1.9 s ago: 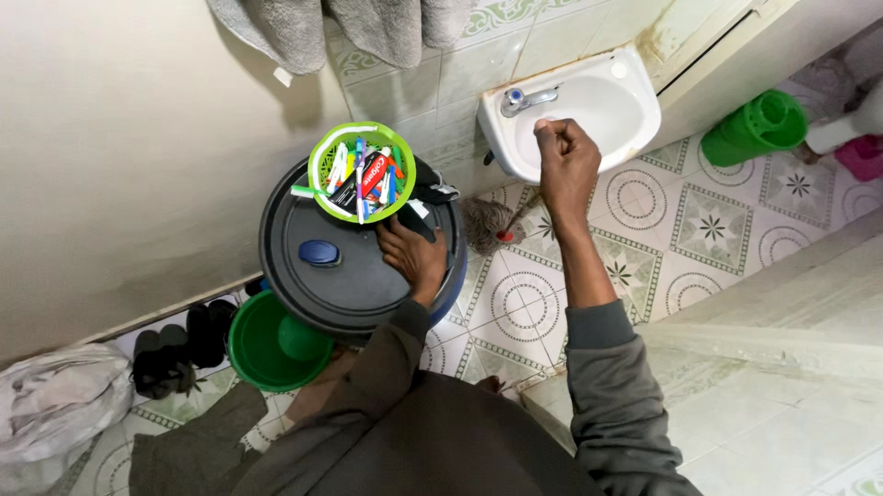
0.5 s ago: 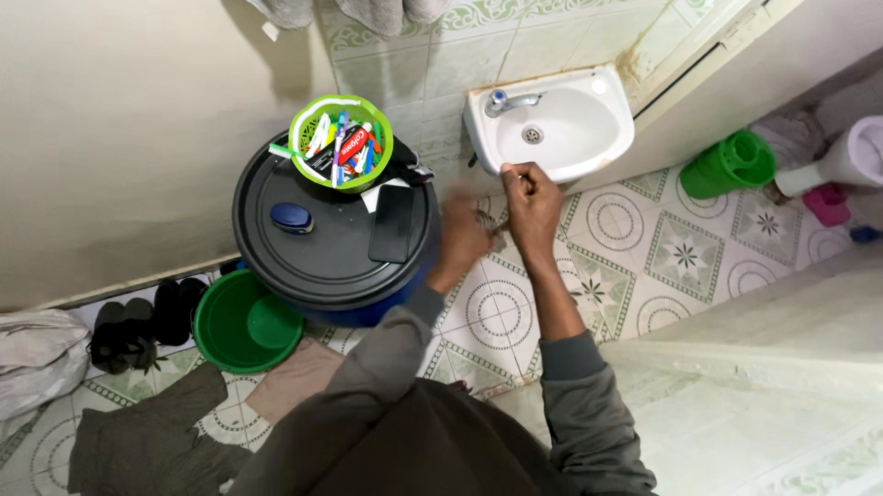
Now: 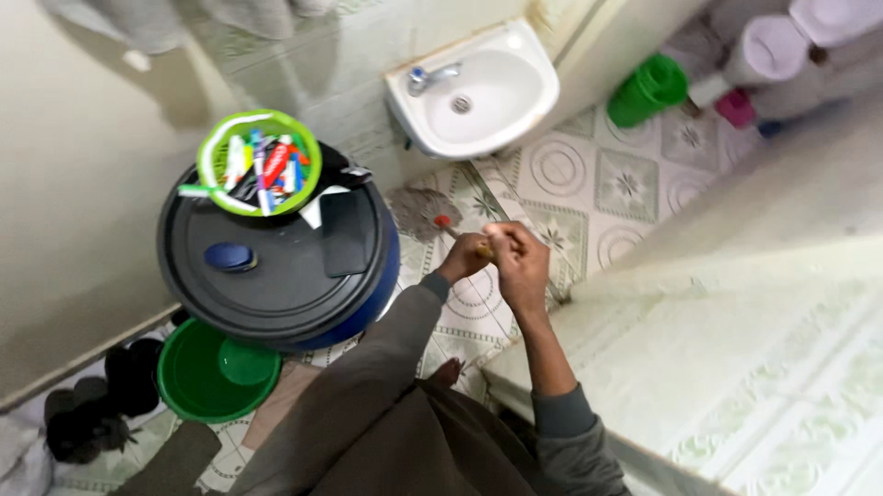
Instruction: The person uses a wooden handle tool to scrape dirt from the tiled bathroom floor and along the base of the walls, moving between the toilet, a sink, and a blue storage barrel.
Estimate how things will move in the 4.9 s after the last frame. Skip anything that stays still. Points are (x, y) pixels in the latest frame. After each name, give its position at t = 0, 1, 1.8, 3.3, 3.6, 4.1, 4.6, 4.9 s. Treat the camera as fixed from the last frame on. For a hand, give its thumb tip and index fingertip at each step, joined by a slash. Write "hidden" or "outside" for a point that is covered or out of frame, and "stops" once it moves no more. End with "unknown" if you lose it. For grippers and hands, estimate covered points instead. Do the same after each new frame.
string mop with wooden handle: (466, 241) (478, 243) (627, 296) (511, 181) (493, 175) (525, 218) (598, 301) (597, 349)
left hand: (499, 254)/(495, 249) (516, 249)/(512, 248) (640, 316)/(640, 309) (505, 224)/(504, 220) (498, 202)/(500, 194) (524, 231)/(515, 229) (598, 291)/(588, 289) (621, 320)/(626, 310)
right hand: (505, 229)/(498, 229) (521, 233)/(516, 234) (693, 290)/(681, 290) (595, 184)/(581, 187) (607, 132)/(580, 141) (620, 149)/(596, 165) (698, 225)/(673, 233) (676, 253)/(665, 263)

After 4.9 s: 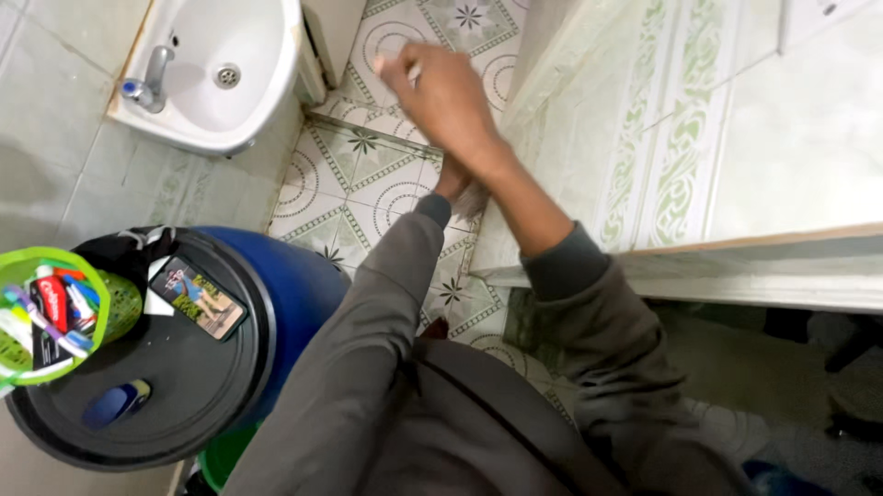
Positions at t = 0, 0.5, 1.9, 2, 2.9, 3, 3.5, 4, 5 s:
string mop with wooden handle: (466, 186) (477, 178) (271, 205) (275, 203) (434, 226) (451, 220) (500, 106) (440, 7) outside
left hand: (489, 139)/(488, 127) (493, 173)/(490, 177) (307, 214)/(302, 213) (313, 209)/(306, 210) (460, 219)/(460, 214) (474, 215)/(466, 220) (521, 118)/(504, 123) (492, 26)/outside (489, 31)/(498, 30)
right hand: (381, 58)/(401, 73) (420, 96)/(439, 101) (245, 154)/(252, 159) (241, 149)/(251, 153) (360, 165)/(378, 162) (389, 150)/(404, 147) outside outside outside

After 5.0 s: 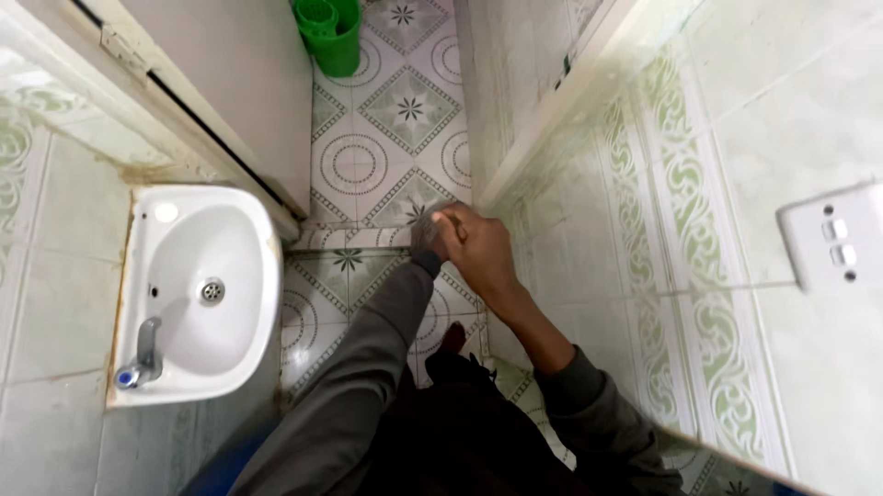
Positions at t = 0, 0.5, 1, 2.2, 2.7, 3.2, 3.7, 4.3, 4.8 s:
string mop with wooden handle: (428, 231) (478, 163) (476, 85) (428, 32) (356, 74) (312, 51) (282, 84) (286, 98) (304, 97)
left hand: (473, 217)/(478, 205) (506, 168)/(508, 162) (493, 97)/(491, 95) (458, 75)/(448, 77) (405, 85)/(396, 95) (342, 54)/(336, 59) (315, 65)/(312, 66) (313, 70)/(303, 70) (328, 80)/(317, 79)
right hand: (435, 217)/(440, 215) (499, 87)/(499, 92) outside outside/(459, 15) (415, 36)/(401, 49) outside outside outside/(248, 3) outside/(266, 3)

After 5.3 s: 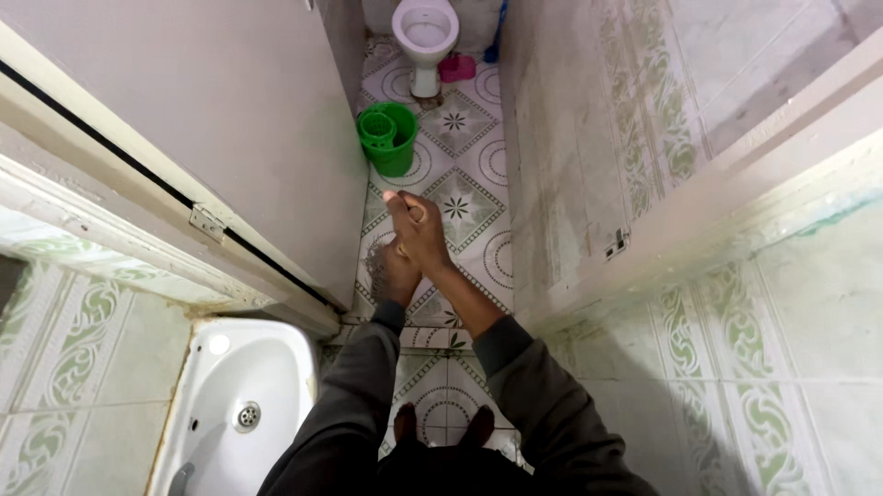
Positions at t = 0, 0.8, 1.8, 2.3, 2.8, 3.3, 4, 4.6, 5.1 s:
string mop with wooden handle: (395, 256) (390, 174) (356, 244) (408, 219) (455, 243) (473, 287) (447, 235) (385, 201) (432, 181)
left hand: (424, 239)/(418, 230) (416, 177)/(414, 174) (381, 235)/(379, 236) (437, 202)/(436, 205) (486, 220)/(486, 200) (493, 272)/(496, 260) (469, 256)/(469, 253) (409, 209)/(408, 205) (437, 199)/(442, 196)
right hand: (388, 196)/(400, 222) (414, 137)/(415, 171) (337, 169)/(349, 195) (359, 150)/(393, 174) (428, 201)/(451, 212) (440, 218)/(463, 233) (469, 267)/(459, 270) (389, 166)/(400, 185) (399, 201)/(417, 211)

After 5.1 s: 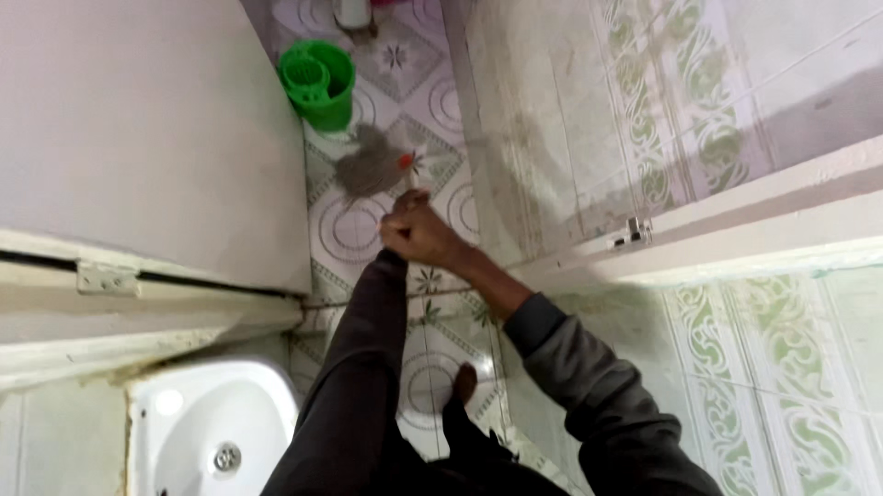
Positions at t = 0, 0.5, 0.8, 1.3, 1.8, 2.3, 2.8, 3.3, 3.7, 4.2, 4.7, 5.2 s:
string mop with wooden handle: (411, 186) (494, 224) (465, 238) (364, 280) (356, 314) (407, 329) (350, 341) (405, 330) (452, 308) (495, 280) (447, 284) (435, 250)
left hand: (417, 196)/(422, 191) (513, 217)/(503, 224) (481, 232)/(467, 228) (386, 262)/(370, 263) (382, 280)/(379, 286) (436, 288)/(436, 293) (381, 293)/(371, 300) (422, 287)/(411, 283) (472, 276)/(462, 282) (509, 253)/(503, 253) (470, 259)/(457, 264) (466, 227)/(455, 224)
right hand: (382, 232)/(405, 238) (527, 173)/(532, 198) (518, 192)/(521, 218) (368, 226)/(373, 248) (283, 278)/(315, 296) (323, 294)/(356, 315) (294, 347)/(326, 354) (380, 333)/(419, 343) (417, 304)/(455, 310) (451, 262)/(480, 270) (431, 252)/(450, 274) (466, 225)/(481, 266)

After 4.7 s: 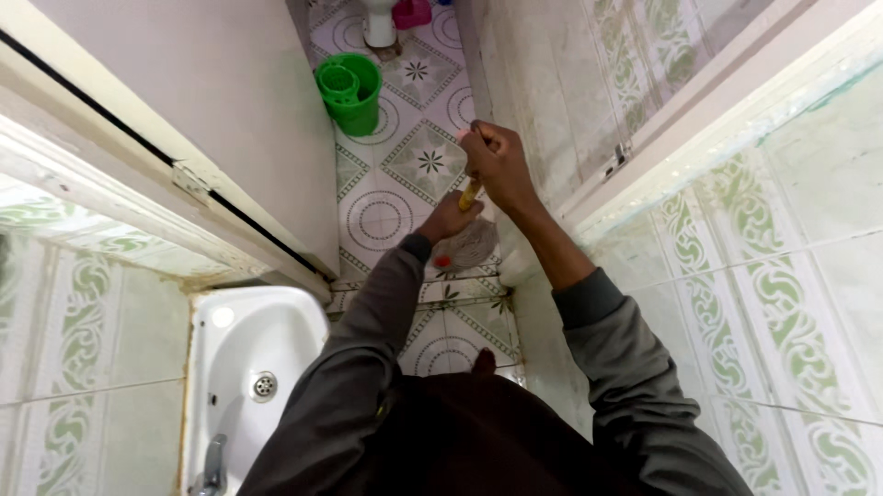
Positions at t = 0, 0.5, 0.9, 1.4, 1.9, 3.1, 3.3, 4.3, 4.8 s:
string mop with wooden handle: (464, 207) (459, 157) (494, 148) (515, 161) (451, 133) (331, 170) (330, 189) (339, 213) (362, 115)
left hand: (480, 205)/(467, 213) (480, 163)/(470, 164) (508, 159)/(507, 153) (518, 185)/(517, 183) (463, 153)/(456, 157) (352, 170)/(345, 181) (350, 181)/(345, 190) (315, 184)/(318, 189) (374, 136)/(379, 141)
right hand: (462, 137)/(475, 159) (500, 77)/(508, 118) (512, 87)/(522, 118) (565, 120)/(557, 144) (490, 120)/(487, 142) (307, 87)/(322, 110) (288, 100)/(309, 122) (262, 156)/(278, 164) (329, 111)/(356, 115)

